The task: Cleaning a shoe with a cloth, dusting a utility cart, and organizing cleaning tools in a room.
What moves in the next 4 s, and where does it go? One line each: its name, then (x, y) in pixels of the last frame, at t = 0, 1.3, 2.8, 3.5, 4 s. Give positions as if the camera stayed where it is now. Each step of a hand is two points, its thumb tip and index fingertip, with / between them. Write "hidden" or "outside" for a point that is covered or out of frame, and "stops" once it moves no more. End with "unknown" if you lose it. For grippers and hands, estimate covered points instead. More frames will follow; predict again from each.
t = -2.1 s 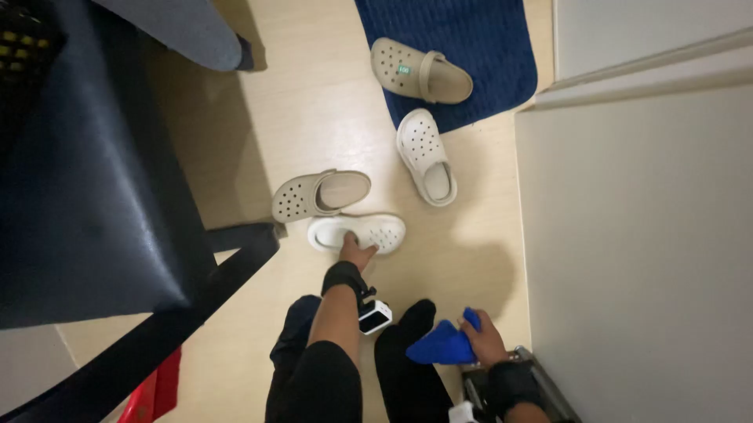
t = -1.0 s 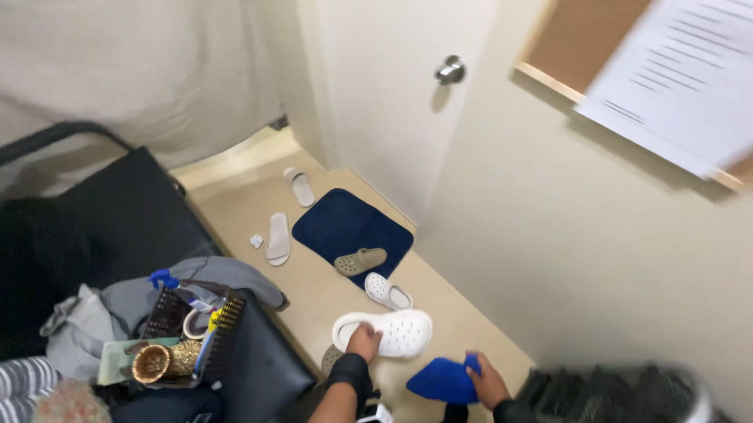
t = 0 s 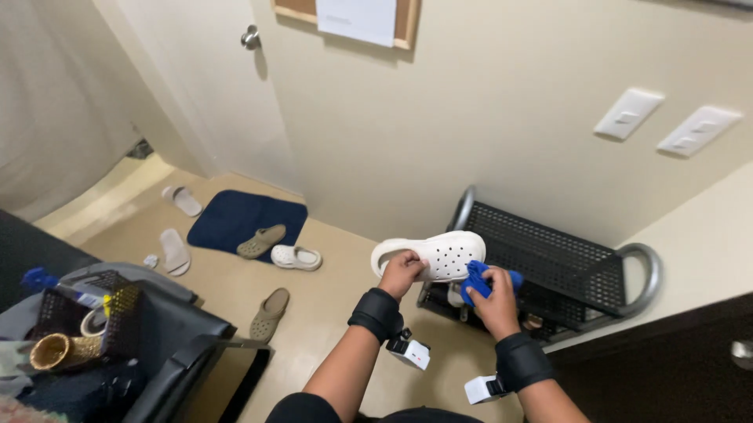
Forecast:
white clog: (428, 257) (295, 259) (385, 248) (378, 231) (372, 230)
blue cloth: (480, 282) (351, 321) (423, 282) (420, 280) (417, 274)
left hand: (427, 261)/(428, 263) (326, 278)/(325, 272) (350, 286)/(348, 227) (353, 271)/(331, 224) (348, 268)/(326, 223)
right hand: (468, 289)/(486, 273) (335, 285)/(325, 257) (421, 258)/(428, 234) (424, 243)/(423, 225) (421, 244)/(420, 223)

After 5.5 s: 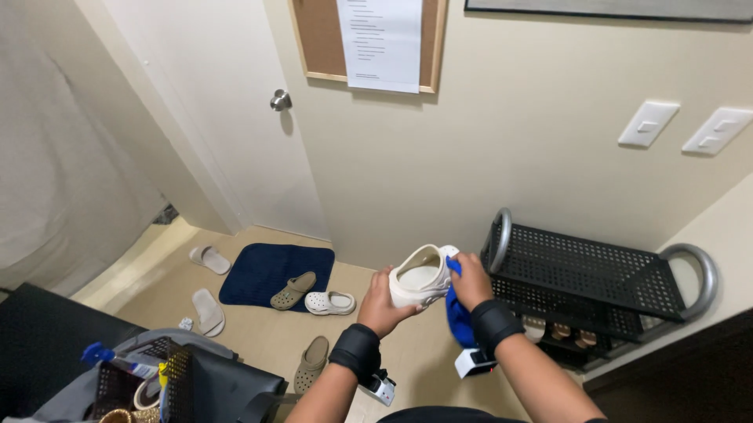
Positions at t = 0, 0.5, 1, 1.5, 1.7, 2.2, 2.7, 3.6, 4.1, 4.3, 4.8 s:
white clog: (424, 276) (427, 312) (444, 331) (439, 338) (438, 336) (432, 339) (429, 331) (431, 271) (425, 278) (419, 276) (453, 247)
blue cloth: (459, 308) (463, 348) (480, 341) (474, 335) (468, 338) (460, 337) (472, 350) (498, 289) (501, 284) (499, 287) (448, 319)
left hand: (420, 307)/(390, 265) (417, 343)/(401, 292) (416, 360)/(432, 309) (407, 363)/(433, 316) (408, 360)/(432, 314) (403, 364)/(425, 317) (403, 360)/(420, 315) (402, 316)/(383, 262) (374, 312)/(370, 261) (363, 309)/(365, 265) (391, 282)/(391, 251)
right hand: (453, 268)/(454, 259) (460, 305)/(460, 295) (460, 312)/(459, 305) (458, 318)/(456, 310) (452, 316)/(448, 308) (440, 321)/(436, 313) (454, 320)/(451, 312) (501, 264)/(500, 249) (504, 255)/(502, 244) (496, 251)/(490, 239) (457, 267)/(460, 243)

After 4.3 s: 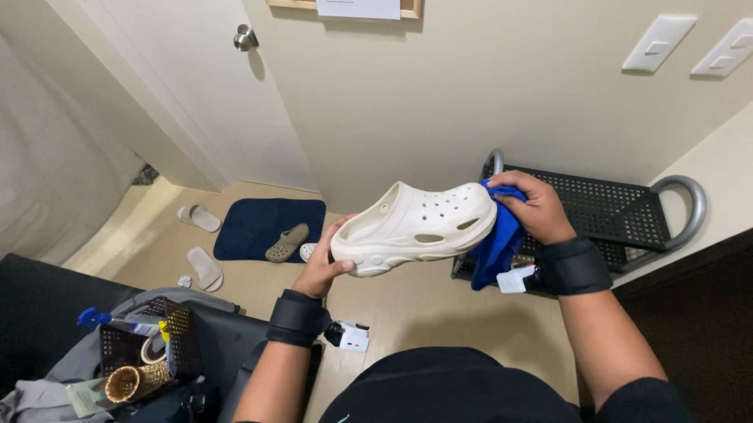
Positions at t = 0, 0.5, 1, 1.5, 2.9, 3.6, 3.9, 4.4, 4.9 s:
white clog: (413, 228) (450, 195) (416, 189) (412, 196) (396, 283) (422, 293) (417, 290) (408, 276) (406, 276)
blue cloth: (499, 237) (444, 269) (462, 260) (442, 251) (429, 316) (455, 311) (450, 310) (464, 322) (435, 312)
left hand: (353, 266)/(354, 218) (383, 237)/(383, 201) (404, 224)/(363, 194) (408, 232)/(364, 197) (401, 305)/(387, 244) (406, 316)/(431, 291) (405, 311)/(429, 290) (407, 311)/(403, 259) (414, 300)/(392, 246)
right hand: (497, 198)/(492, 186) (455, 216)/(458, 190) (458, 215)/(460, 202) (436, 226)/(429, 209) (405, 291)/(404, 280) (434, 276)/(429, 271) (431, 277)/(421, 270) (441, 296)/(437, 285) (418, 281)/(415, 269)

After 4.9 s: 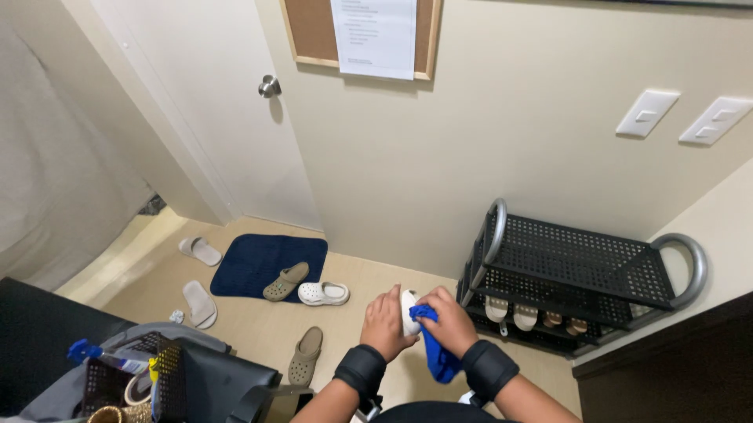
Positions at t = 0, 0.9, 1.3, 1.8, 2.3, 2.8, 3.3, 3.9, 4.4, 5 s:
white clog: (409, 314) (408, 318) (406, 317) (427, 305) (411, 317) (412, 308) (413, 314) (410, 310) (414, 312) (422, 311)
blue cloth: (438, 350) (437, 361) (437, 360) (462, 353) (448, 353) (407, 329) (443, 349) (453, 350) (452, 350) (460, 346)
left hand: (417, 338)/(397, 283) (414, 341)/(401, 293) (414, 342)/(410, 299) (413, 356)/(420, 302) (416, 342)/(408, 308) (418, 332)/(400, 304) (417, 339)/(406, 303) (409, 343)/(402, 308) (404, 345)/(404, 310) (403, 343)/(409, 307)
right hand: (421, 318)/(418, 306) (413, 326)/(415, 312) (412, 327)/(418, 312) (435, 334)/(429, 318) (421, 319)/(423, 307) (410, 333)/(408, 321) (434, 305)/(438, 296) (431, 320)/(431, 309) (432, 318)/(431, 306) (443, 308)/(444, 299)

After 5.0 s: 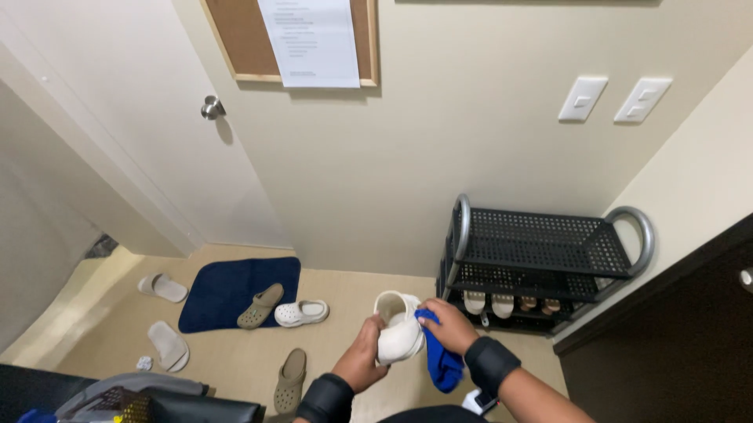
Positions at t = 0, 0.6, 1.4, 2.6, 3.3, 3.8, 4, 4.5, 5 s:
white clog: (399, 327) (394, 333) (394, 334) (441, 356) (494, 357) (519, 339) (527, 354) (541, 329) (558, 333)
blue cloth: (441, 355) (434, 365) (432, 359) (495, 392) outside outside outside (540, 396) (560, 395)
left hand: (384, 362)/(385, 325) (385, 369)/(384, 330) (384, 370)/(381, 330) (420, 395)/(426, 346) (499, 383)/(513, 370) (521, 366)/(532, 364) (492, 351)/(502, 344) (452, 375)/(452, 345) (454, 338)/(447, 313)
right hand: (420, 320)/(420, 310) (410, 339)/(410, 331) (414, 337)/(414, 325) (477, 353)/(470, 337) (517, 382)/(524, 419) (533, 387)/(531, 399) (541, 391)/(540, 394) (551, 359)/(554, 377) (568, 357)/(577, 354)

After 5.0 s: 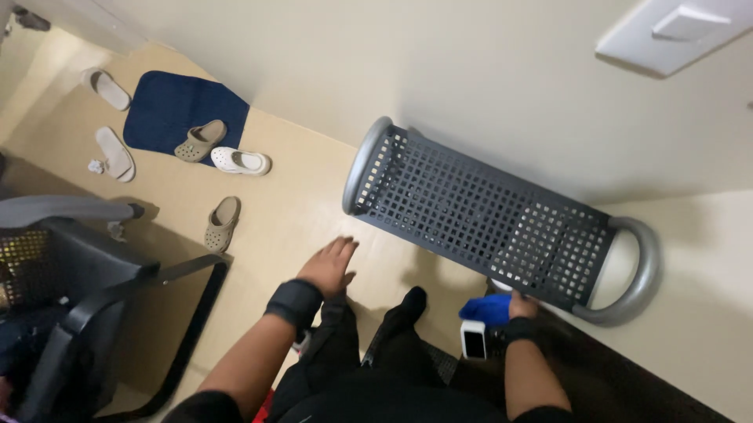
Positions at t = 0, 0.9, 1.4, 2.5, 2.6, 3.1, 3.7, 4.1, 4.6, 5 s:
white clog: (520, 254) (553, 236) (288, 332) (288, 332) (288, 332) (288, 332) (288, 332) (288, 332) hidden hidden
blue cloth: (487, 310) (490, 274) (545, 305) (474, 307) (463, 303) (430, 306) (384, 261) (249, 320) (47, 394) (30, 374)
left hand: (352, 275)/(355, 243) (342, 250)/(340, 218) (388, 180)/(362, 142) (204, 224)/(194, 215) (189, 237)/(173, 223) (206, 335)/(181, 326) (193, 409)/(187, 408) outside outside outside
right hand: (514, 282)/(529, 278) (532, 267)/(544, 266) (589, 286)/(620, 296) (471, 259)/(493, 264) (453, 256)/(476, 260) (397, 274)/(413, 256) (376, 266)/(376, 254) (231, 306)/(230, 289) (4, 377)/(12, 366) outside/(4, 364)

